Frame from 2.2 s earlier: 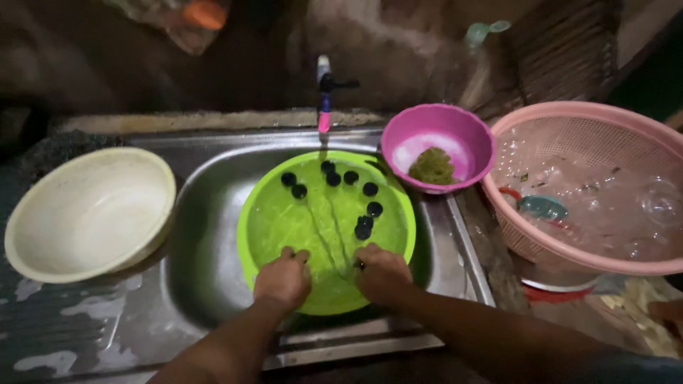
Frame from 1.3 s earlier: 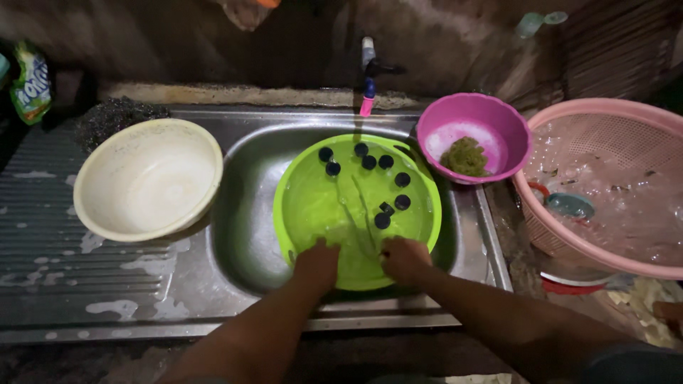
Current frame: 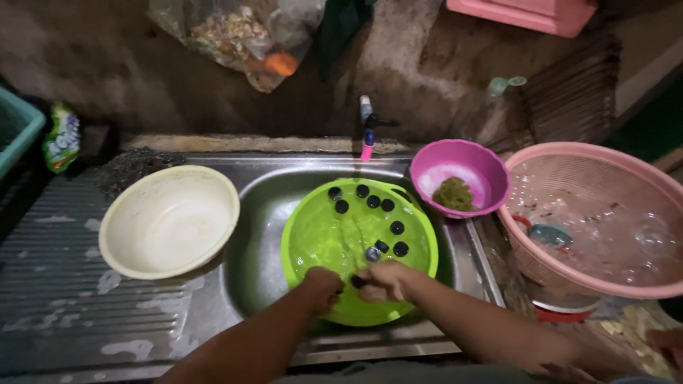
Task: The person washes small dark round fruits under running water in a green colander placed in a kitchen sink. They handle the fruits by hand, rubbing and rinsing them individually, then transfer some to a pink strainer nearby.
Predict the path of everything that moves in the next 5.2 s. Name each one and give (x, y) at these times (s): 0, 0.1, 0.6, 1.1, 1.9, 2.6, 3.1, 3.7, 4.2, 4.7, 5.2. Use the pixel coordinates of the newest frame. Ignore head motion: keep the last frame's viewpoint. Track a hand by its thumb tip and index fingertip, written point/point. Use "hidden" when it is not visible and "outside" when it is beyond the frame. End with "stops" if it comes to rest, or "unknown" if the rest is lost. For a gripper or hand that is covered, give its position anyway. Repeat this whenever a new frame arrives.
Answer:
small black round cap: (359, 282) (342, 270) (355, 275) (377, 288) (384, 233) (375, 225) (405, 231) (390, 292) (372, 262) (392, 276) (363, 266)
small black round cap: (338, 290) (338, 290) (334, 288) (336, 286) (352, 238) (364, 232) (378, 236) hidden hidden hidden hidden
left hand: (331, 300)/(333, 294) (328, 295)/(333, 289) (336, 295)/(336, 298) (337, 273)/(337, 276) (358, 247)/(350, 233) (377, 242)/(362, 220) (387, 244)/(372, 220) (371, 308)/(357, 282) (365, 268)/(368, 262) (363, 244)/(364, 236) (347, 251)/(349, 249)
right hand: (361, 269)/(354, 274) (351, 263)/(343, 268) (360, 266)/(355, 272) (375, 277)/(371, 280) (385, 250)/(383, 226) (388, 236)/(393, 220) (409, 243)/(408, 222) (398, 291)/(390, 288) (380, 252)/(369, 254) (392, 267)/(391, 265) (375, 261)/(365, 264)

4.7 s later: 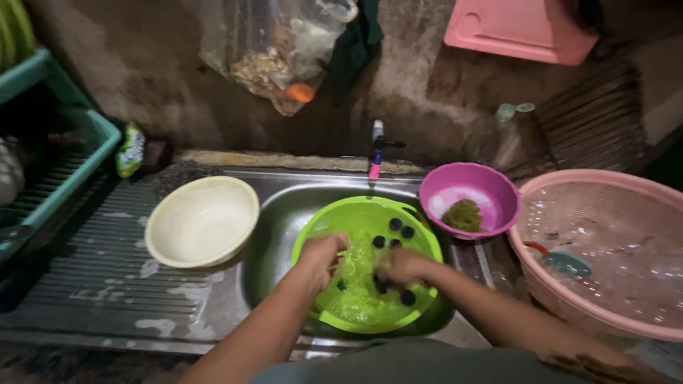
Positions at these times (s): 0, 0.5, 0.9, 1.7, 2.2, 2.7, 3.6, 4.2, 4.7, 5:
small black round cap: (380, 282) (352, 269) (372, 212) (538, 231) (678, 260) (662, 269) hidden hidden hidden hidden
left hand: (345, 246)/(349, 239) (334, 252)/(337, 251) (353, 235)/(360, 227) (499, 233)/(507, 216) (634, 274)/(633, 258) (641, 262)/(648, 235) (369, 270)/(370, 246) (342, 270)/(346, 251) (342, 279)/(350, 269) (344, 276)/(354, 258)
right hand: (378, 273)/(379, 271) (362, 265)/(354, 267) (374, 227)/(366, 203) (532, 246)/(548, 228) (668, 269)/outside outside (412, 291)/(411, 278) (399, 273)/(397, 270) (383, 263)/(378, 267) (400, 309)/(402, 299)

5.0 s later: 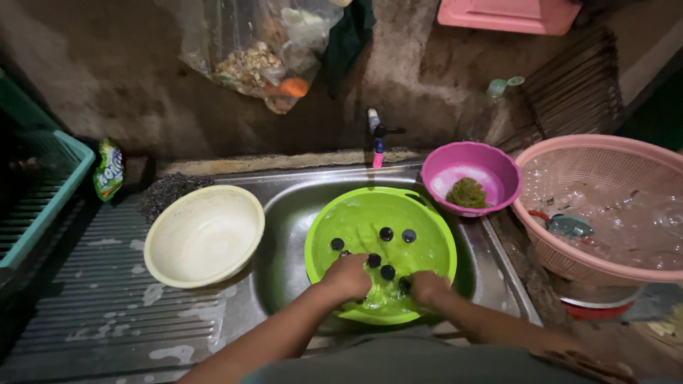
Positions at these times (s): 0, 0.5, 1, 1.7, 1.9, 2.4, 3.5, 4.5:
small black round cap: hidden hidden (370, 250) (347, 249) (336, 245) (344, 234) (339, 223) (344, 230)
left hand: (361, 276)/(367, 256) (355, 276)/(363, 257) (361, 258)/(366, 252) (347, 239)/(351, 237) (332, 236)/(335, 232) (343, 219)/(347, 228) (332, 208)/(345, 228) (338, 221)/(344, 230)
right hand: (413, 298)/(413, 288) (408, 252)/(407, 249) (376, 251)/(369, 248) (378, 243)/(372, 246) (404, 266)/(397, 274) (370, 222)/(360, 227) (406, 278)/(393, 283) (417, 244)/(403, 245)

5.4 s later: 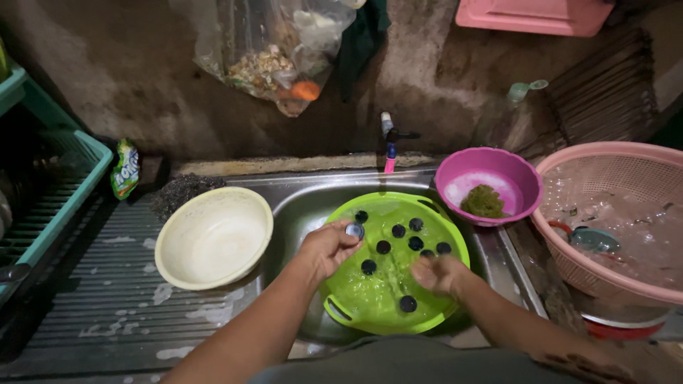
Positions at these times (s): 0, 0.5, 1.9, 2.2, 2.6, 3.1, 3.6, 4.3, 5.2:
small black round cap: (354, 231) (354, 229) hidden (353, 227) (350, 232) (362, 214) (374, 199) (395, 206) (598, 199)
left hand: (355, 237)/(352, 221) (359, 236)/(360, 222) (343, 223)/(351, 230) (347, 218)/(357, 229) (344, 223)/(354, 233) (363, 222)/(344, 198) (350, 209)/(349, 197) (349, 192)/(366, 195) (618, 183)/(632, 196)
right hand: (423, 252)/(414, 252) (402, 236)/(403, 244) (370, 213)/(354, 218) (385, 227)/(378, 233) (401, 255)/(387, 257) (363, 231)/(353, 201) (367, 222)/(366, 198) (410, 212)/(396, 214) outside/(664, 209)

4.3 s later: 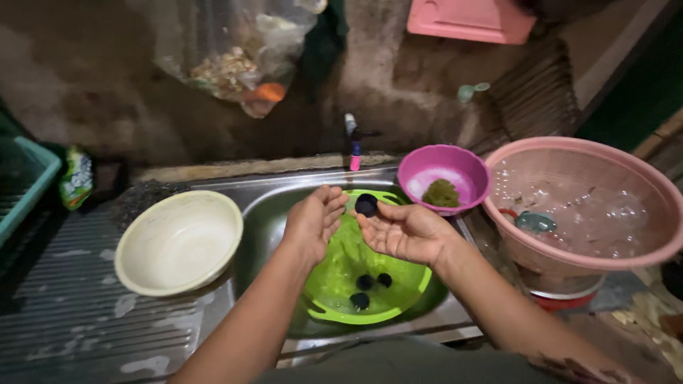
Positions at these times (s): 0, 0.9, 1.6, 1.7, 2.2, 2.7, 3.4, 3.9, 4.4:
small black round cap: (366, 205) (538, 191) (527, 213) stops
small black round cap: hidden hidden hidden hidden hidden hidden hidden (351, 240) (338, 230)
left hand: (325, 188)/(341, 191) (554, 171)/(565, 182) (521, 176)/(530, 185) (488, 181)/(496, 188) (356, 204)/(365, 206) (312, 226)/(319, 229) (315, 238)/(321, 242) (341, 232)/(343, 237) (331, 223)/(335, 220)
right hand: (383, 203)/(370, 206) (606, 190)/(591, 192) (544, 205)/(536, 204) (524, 203)/(516, 202) (416, 224)/(409, 227) (366, 305)/(360, 295) (386, 263)/(381, 231) (359, 231)/(354, 235) (402, 264)/(393, 272)

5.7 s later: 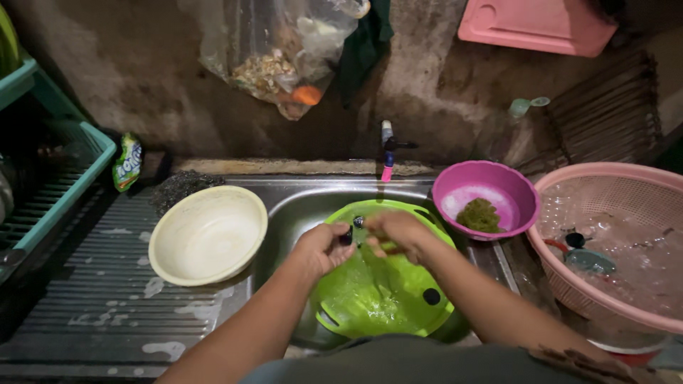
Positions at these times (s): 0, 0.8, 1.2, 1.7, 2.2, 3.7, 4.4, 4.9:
small black round cap: (346, 236) (346, 235) (343, 239) (343, 235) (340, 242) (375, 226) (396, 223) (479, 231)
left hand: (345, 226)/(347, 226) (343, 235)/(343, 224) (341, 244)/(339, 221) (338, 220)/(346, 227) (336, 232)/(341, 236) (369, 225)/(338, 198) (379, 205)/(390, 215) (466, 210)/(478, 221)
right hand: (374, 223)/(370, 231) (367, 220)/(362, 229) (407, 284)/(392, 288) (379, 232)/(373, 240) (373, 237)/(358, 241) (357, 241)/(357, 216) (408, 215)/(400, 221) (495, 224)/(490, 234)

